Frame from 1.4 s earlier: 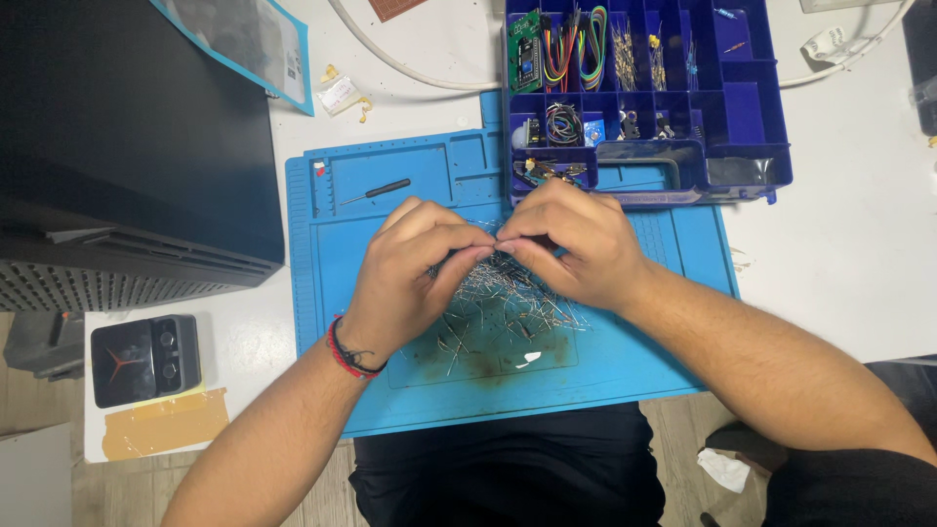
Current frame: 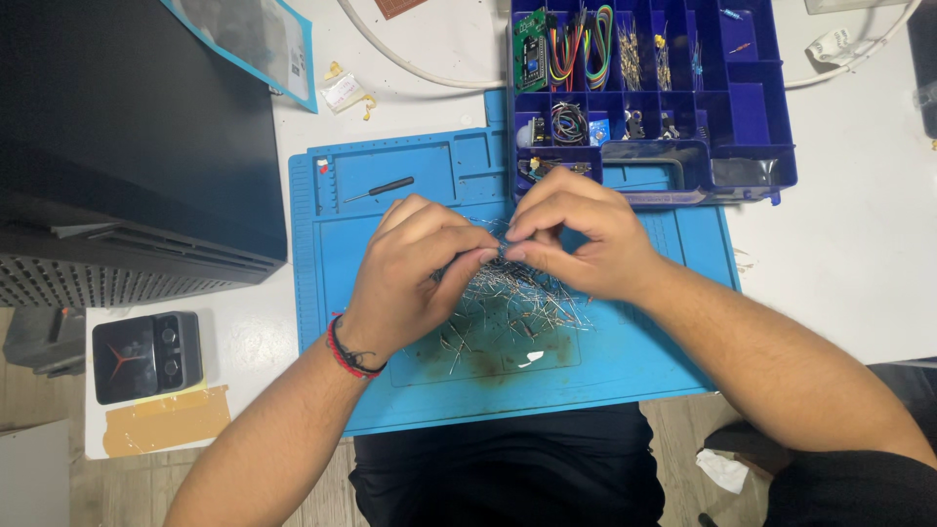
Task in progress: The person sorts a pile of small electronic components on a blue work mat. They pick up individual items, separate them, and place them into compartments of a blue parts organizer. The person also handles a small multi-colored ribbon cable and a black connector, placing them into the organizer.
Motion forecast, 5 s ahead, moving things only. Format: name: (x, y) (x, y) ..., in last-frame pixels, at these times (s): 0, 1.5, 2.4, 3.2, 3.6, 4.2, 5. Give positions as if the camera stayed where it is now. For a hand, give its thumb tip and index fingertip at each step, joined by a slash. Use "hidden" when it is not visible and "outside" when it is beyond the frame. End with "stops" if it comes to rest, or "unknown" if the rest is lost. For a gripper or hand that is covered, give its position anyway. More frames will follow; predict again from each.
left hand: (490, 248)/(497, 244) (488, 242)/(491, 229) (474, 237)/(480, 238) (471, 223)/(479, 217) (478, 214)/(462, 220) (467, 224)/(467, 216) (458, 216)/(456, 216)
right hand: (507, 246)/(511, 239) (494, 252)/(497, 184) (646, 62)/outside (534, 199)/(547, 169) (529, 206)/(533, 172) (523, 217)/(520, 192) (520, 220)/(520, 194)

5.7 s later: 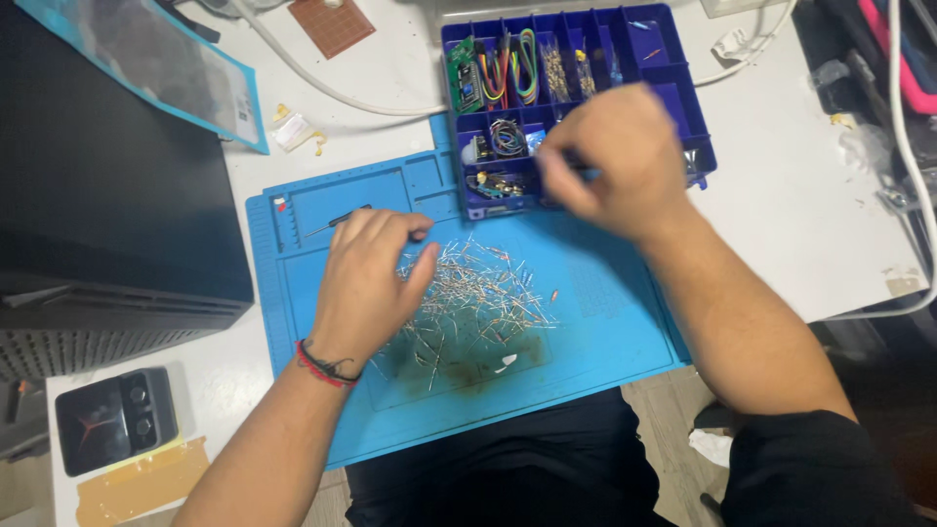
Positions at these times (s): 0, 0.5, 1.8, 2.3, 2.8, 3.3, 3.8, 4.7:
pile of small wire-leaded components: (468, 290) (468, 290) (420, 288) (438, 287) (425, 285) (448, 283) (450, 287) (458, 291)
left hand: (433, 250)/(430, 229) (433, 251)/(426, 245) (372, 305)/(390, 254) (372, 283)/(387, 250) (349, 351)/(352, 318) (394, 331)/(389, 305) (432, 331)/(429, 290) (447, 299)/(443, 285)
right hand: (542, 143)/(551, 154) (642, 59)/(649, 66) (447, 304)/(455, 302) (436, 410)/(435, 393) (457, 310)/(464, 302) (532, 340)/(517, 307) (475, 325)/(478, 282) (475, 293)/(478, 277)

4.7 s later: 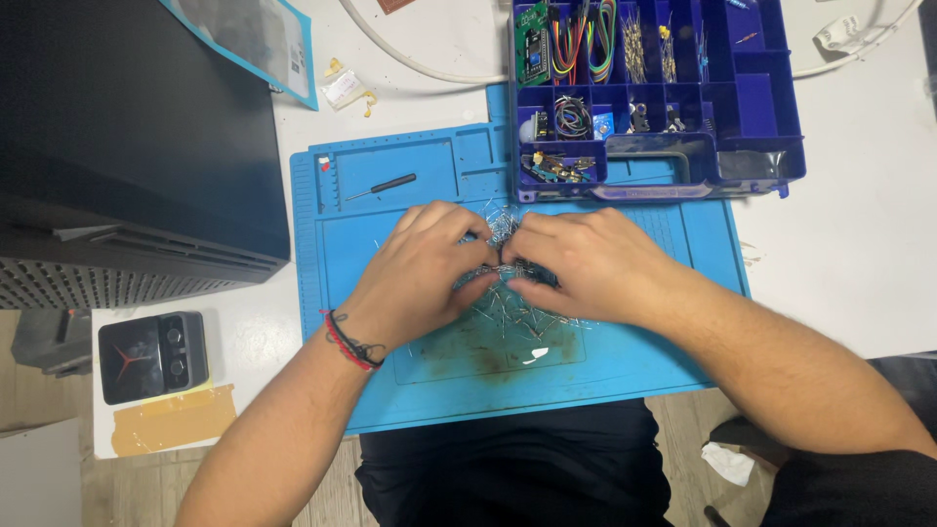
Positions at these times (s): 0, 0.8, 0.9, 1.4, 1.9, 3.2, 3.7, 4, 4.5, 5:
pile of small wire-leaded components: (498, 275) (517, 279) stops
small diode with wire leads: hidden (505, 255) (507, 252) (504, 238) (522, 220) (521, 235) stops
left hand: (485, 282)/(482, 268) (501, 262)/(502, 250) (498, 256)/(501, 250) (495, 235)/(498, 236) (517, 219)/(518, 224) (517, 233)/(523, 230) (515, 238)/(525, 237) (520, 234)/(522, 217) (516, 235)/(524, 233) (519, 238)/(521, 223)
right hand: (516, 280)/(521, 263) (512, 256)/(515, 255) (516, 252)/(518, 248) (515, 245)/(513, 236) (525, 226)/(532, 212) (525, 230)/(530, 229) (521, 235)/(523, 235) (526, 224)/(529, 226) stops

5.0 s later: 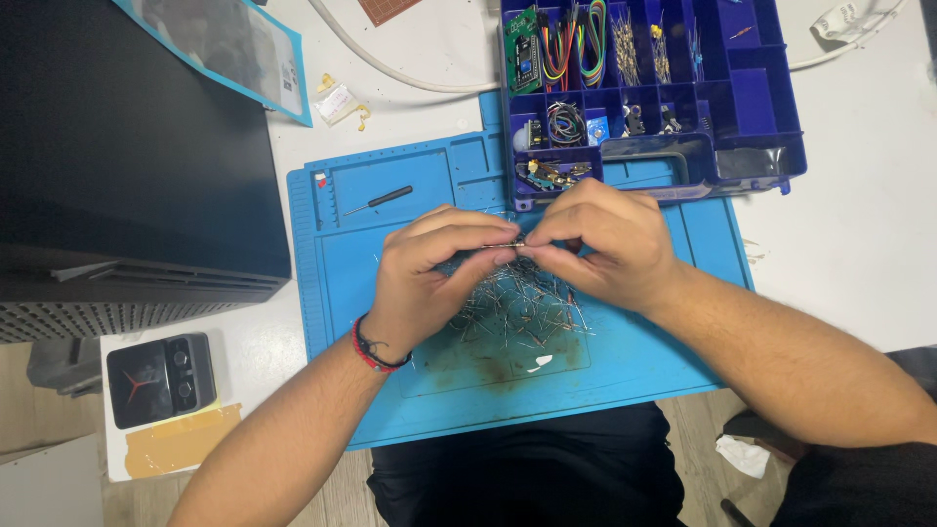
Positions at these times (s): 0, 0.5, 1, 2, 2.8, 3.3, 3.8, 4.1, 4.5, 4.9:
small diode with wire leads: (518, 244) (519, 249) (515, 255) (520, 248) (521, 237) (677, 29) hidden hidden hidden hidden
left hand: (514, 250)/(515, 236) (512, 251)/(516, 249) (513, 257)/(512, 259) (508, 246)/(510, 245) (511, 248)/(513, 233) (505, 245)/(504, 240) (507, 246)/(506, 243) (498, 248)/(505, 236) (486, 284)/(517, 244) (502, 281)/(502, 269)
right hand: (521, 240)/(528, 244) (519, 244)/(527, 246) (517, 247)/(521, 252) (528, 242)/(525, 246) (530, 231)/(524, 233) (689, 30)/(689, 24) (717, 21)/(689, 2) (746, 52)/outside (622, 122)/(598, 114) (583, 162)/(560, 160)

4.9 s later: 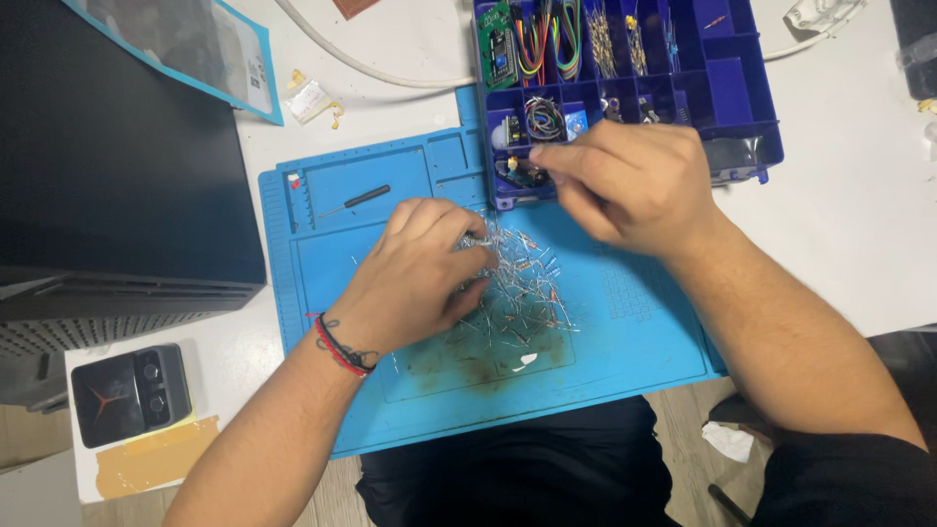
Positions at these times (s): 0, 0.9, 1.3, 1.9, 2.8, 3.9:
left hand: (484, 280)/(484, 267) (477, 246)/(476, 250) (483, 253)/(484, 246) (482, 243)/(486, 242) (474, 233)/(474, 229) (480, 238)/(488, 231)
right hand: (562, 157)/(538, 155) (497, 257)/(498, 243) (504, 241)/(503, 243) (510, 238)/(516, 238) (509, 226)/(513, 226) (501, 233)/(508, 233)

